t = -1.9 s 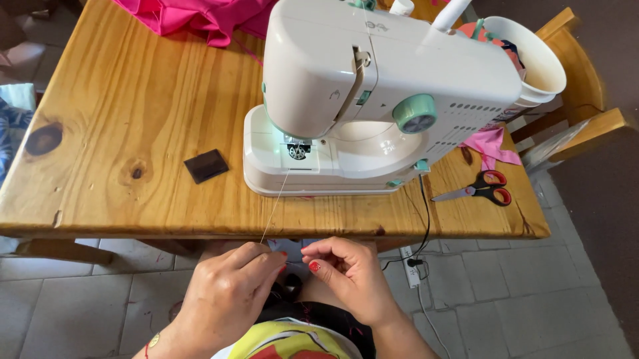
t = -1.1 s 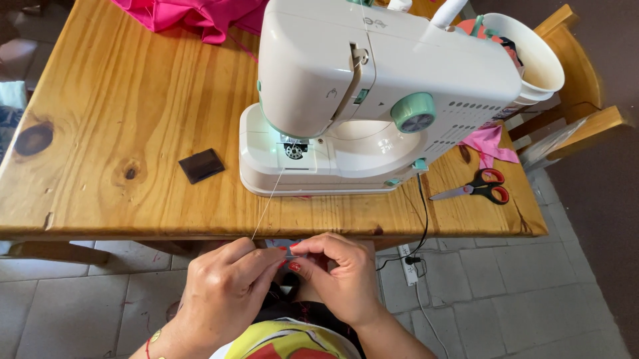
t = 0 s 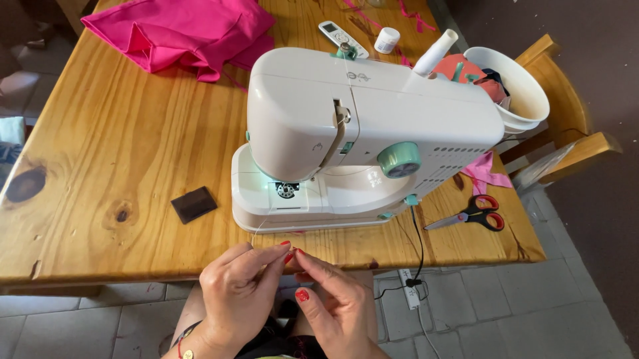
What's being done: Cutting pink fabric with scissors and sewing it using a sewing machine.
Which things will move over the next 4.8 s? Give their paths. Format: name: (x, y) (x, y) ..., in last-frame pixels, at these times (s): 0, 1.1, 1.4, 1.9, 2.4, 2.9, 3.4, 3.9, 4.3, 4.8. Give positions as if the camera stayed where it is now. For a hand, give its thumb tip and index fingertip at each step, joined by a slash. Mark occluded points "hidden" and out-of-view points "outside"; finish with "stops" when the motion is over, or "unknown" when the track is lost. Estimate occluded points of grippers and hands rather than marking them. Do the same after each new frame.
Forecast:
left hand: (281, 252)/(285, 251) (298, 217)/(285, 185) (297, 211)/(283, 182) stops
right hand: (298, 292)/(297, 254) (321, 209)/(285, 181) (316, 205)/(284, 183) (320, 209)/(283, 178) (320, 208)/(286, 176) (318, 206)/(286, 178) (318, 206)/(286, 181) (317, 205)/(286, 185) (317, 203)/(298, 194) (318, 199)/(328, 200)

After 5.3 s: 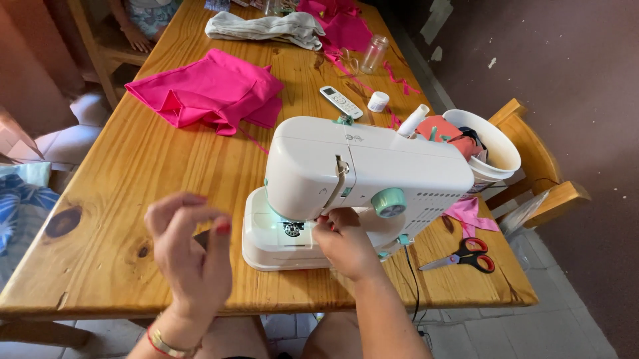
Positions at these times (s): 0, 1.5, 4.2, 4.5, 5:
light pink fabric strip: (469, 216) (469, 216) (292, 317) (269, 278) (283, 243)
left hand: (234, 226)/(233, 223) (204, 173)/(202, 169) (338, 319)/(359, 298) (273, 245)/(288, 238) (287, 224)/(277, 198)
right hand: (321, 226)/(327, 231) (314, 229)/(315, 225) outside (315, 331)/(319, 333) (302, 280)/(296, 277)

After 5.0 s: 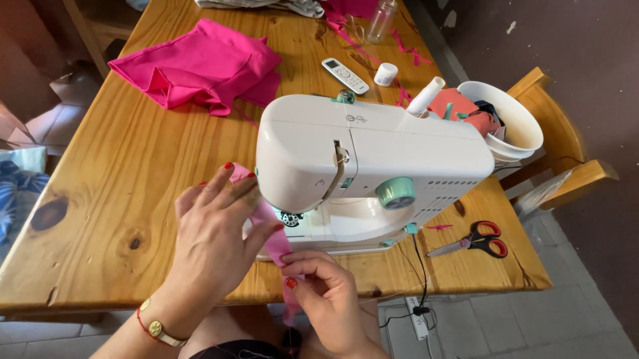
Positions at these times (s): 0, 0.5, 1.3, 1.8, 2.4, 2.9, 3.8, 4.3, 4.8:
light pink fabric strip: (274, 234) (276, 239) (288, 243) (283, 250) (289, 248) (287, 244) (290, 246) (288, 245) (285, 252)
left hand: (273, 218)/(262, 189) (287, 225)/(281, 200) (297, 222)/(283, 195) (289, 231)/(280, 197) (284, 224)/(280, 181) (250, 178)/(252, 177) (244, 175)/(249, 170) (249, 180)/(267, 156) (283, 235)/(275, 190)
right hand: (289, 278)/(283, 275) (323, 182)/(328, 148) (319, 194)/(321, 184) (390, 249)/(426, 234) (342, 275)/(352, 263) (283, 293)/(306, 283) (290, 296)/(303, 278) (285, 297)/(301, 276) (341, 296)/(353, 286)

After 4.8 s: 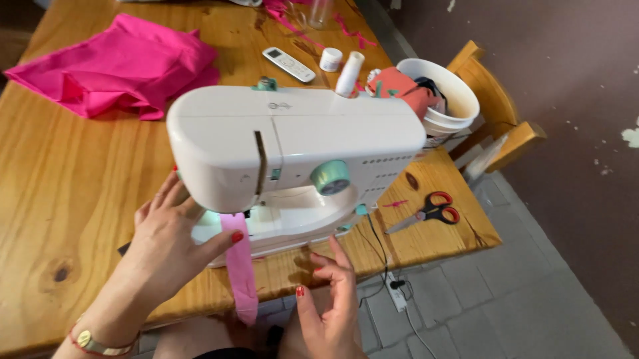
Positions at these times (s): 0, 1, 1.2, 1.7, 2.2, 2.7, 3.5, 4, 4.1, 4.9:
light pink fabric strip: (239, 253) (243, 244) (243, 243) (237, 249) (237, 248) (243, 246) (142, 246) (20, 271) (12, 255) (74, 226)
left hand: (237, 236)/(223, 191) (205, 183)/(206, 187) (210, 181)/(216, 178) (204, 184)/(212, 181) (209, 189)/(202, 182) (206, 188)/(216, 184) (90, 162)/(112, 160) outside outside (14, 116)/(44, 104)
right hand: (301, 288)/(313, 276) (297, 214)/(286, 194) (279, 164)/(267, 153) (289, 183)/(284, 209) (419, 140)/(408, 154) (413, 162)/(422, 137) (210, 289)/(199, 282) (157, 243)/(151, 222) (155, 247)/(159, 238) (146, 280)/(156, 220)

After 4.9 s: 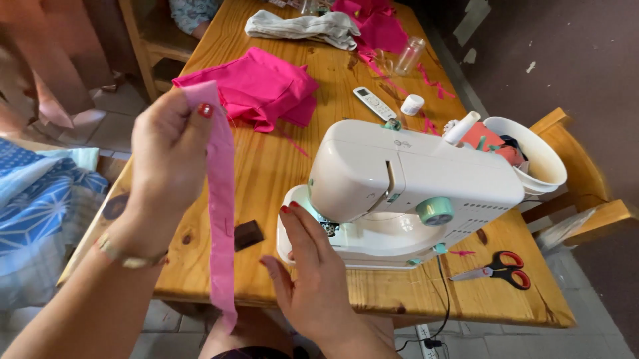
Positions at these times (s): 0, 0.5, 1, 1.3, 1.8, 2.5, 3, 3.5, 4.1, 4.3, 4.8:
light pink fabric strip: (221, 204) (280, 333) outside (552, 208) (515, 231) stops
dark plastic bobbin cover: (245, 235) (245, 235) (245, 235) (245, 235) (245, 235) (297, 239) (346, 243) (343, 238) (328, 239) (330, 243) (340, 244)
left hand: (212, 118)/(230, 112) (216, 299)/(214, 290) unknown
right hand: (263, 260)/(281, 214) outside outside (524, 228)/(535, 209) (498, 284)/(506, 261) (435, 301)/(434, 287) (425, 311)/(415, 299) (389, 279)/(381, 265) (326, 261)/(356, 199) (331, 260)/(361, 207) (343, 257)/(385, 205)

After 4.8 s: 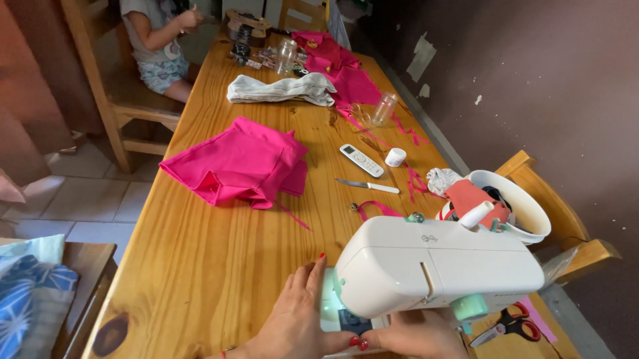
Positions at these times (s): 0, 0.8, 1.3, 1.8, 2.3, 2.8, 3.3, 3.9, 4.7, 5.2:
dark plastic bobbin cover: (354, 323) (369, 315) stops
white sewing machine: (437, 281) (437, 281) (437, 281) (437, 281) (437, 281) (437, 281) (437, 281) (437, 281) (437, 281) (446, 266)
left hand: (354, 340)/(319, 257) (362, 342)/(324, 248) (333, 297)/(319, 235) outside unknown

